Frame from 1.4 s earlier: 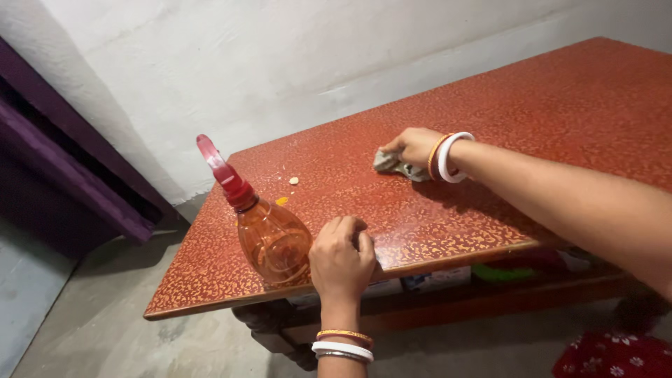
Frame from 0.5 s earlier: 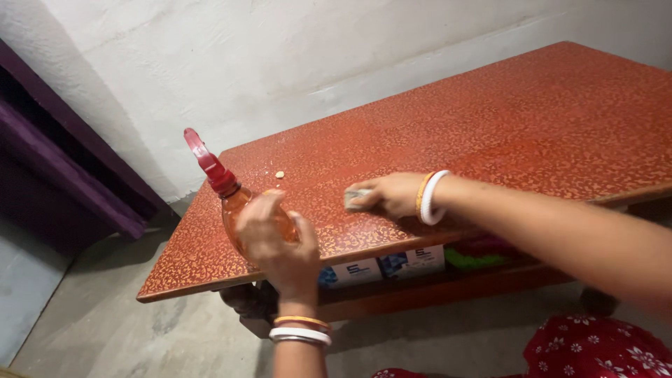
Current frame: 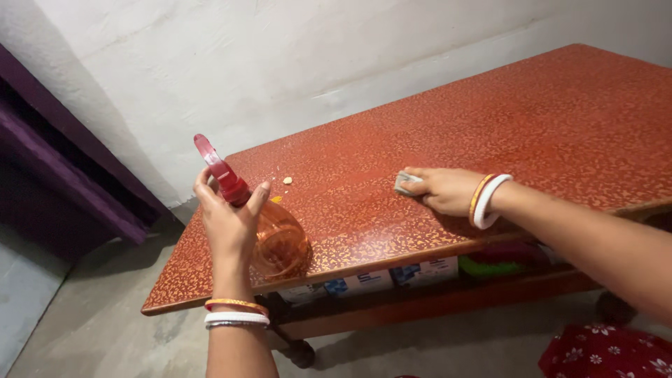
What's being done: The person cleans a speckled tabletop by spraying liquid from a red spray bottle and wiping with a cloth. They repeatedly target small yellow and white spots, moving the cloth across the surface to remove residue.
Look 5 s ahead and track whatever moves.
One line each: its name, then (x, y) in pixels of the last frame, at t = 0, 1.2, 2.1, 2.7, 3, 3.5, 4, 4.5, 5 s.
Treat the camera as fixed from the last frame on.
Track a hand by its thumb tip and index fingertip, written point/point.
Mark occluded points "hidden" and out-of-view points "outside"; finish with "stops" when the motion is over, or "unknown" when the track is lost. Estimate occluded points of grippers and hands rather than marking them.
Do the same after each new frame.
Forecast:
red spray bottle: (260, 220) outside (321, 364) (298, 356) (286, 373) (284, 373) (280, 373) (272, 376) (274, 347)
small grey cloth: (408, 185) (373, 218) (319, 246) (298, 249) (272, 223) (297, 242) (267, 227) (265, 246) (258, 258)
left hand: (266, 185)/(209, 166) (312, 345)/(275, 308) (319, 320)/(286, 287) (292, 320)/(253, 294) (279, 341)/(241, 314) (277, 345)/(233, 321) (274, 344)/(231, 318) (262, 339)/(220, 314) (269, 310)/(247, 297)
right hand: (429, 195)/(397, 186) (393, 232)/(364, 219) (334, 265)/(312, 249) (317, 253)/(286, 254) (296, 225)/(270, 228) (329, 234)/(291, 250) (295, 219)/(261, 237) (294, 240)/(262, 257) (295, 246)/(253, 268)

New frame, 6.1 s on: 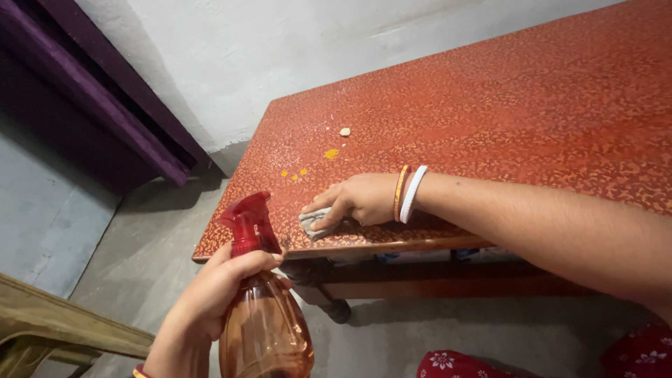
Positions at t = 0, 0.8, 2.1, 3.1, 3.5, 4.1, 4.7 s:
red spray bottle: (260, 310) outside outside outside outside hidden hidden
small grey cloth: (317, 223) (316, 220) (290, 214) (281, 223) (266, 212) (251, 202) (245, 193)
left hand: (274, 256)/(276, 253) outside/(264, 309) (235, 353)/(193, 344) outside (216, 330)/(183, 322) (195, 221)/(203, 238) (192, 222)/(202, 243)
right hand: (356, 216)/(313, 235) (343, 212)/(306, 229) (328, 208)/(286, 224) (316, 216)/(276, 230) (300, 205)/(260, 221) (278, 205)/(243, 212) (272, 195)/(237, 197)

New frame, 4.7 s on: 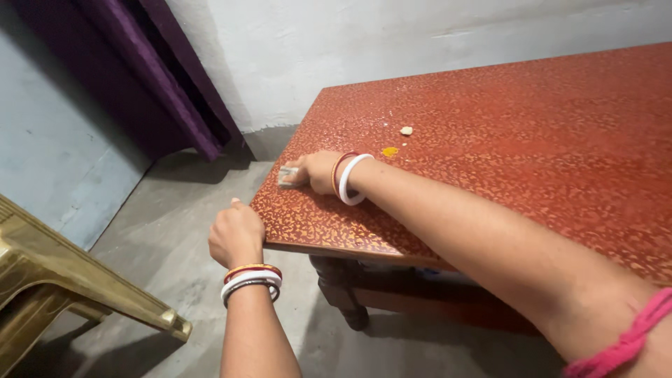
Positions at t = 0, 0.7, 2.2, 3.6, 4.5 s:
small grey cloth: (290, 177) (256, 203) (313, 189) (356, 197) (402, 194)
right hand: (318, 185)/(281, 181) (282, 210)/(246, 210) (346, 193)/(307, 195) (390, 205)/(347, 203) (398, 211)/(396, 201)

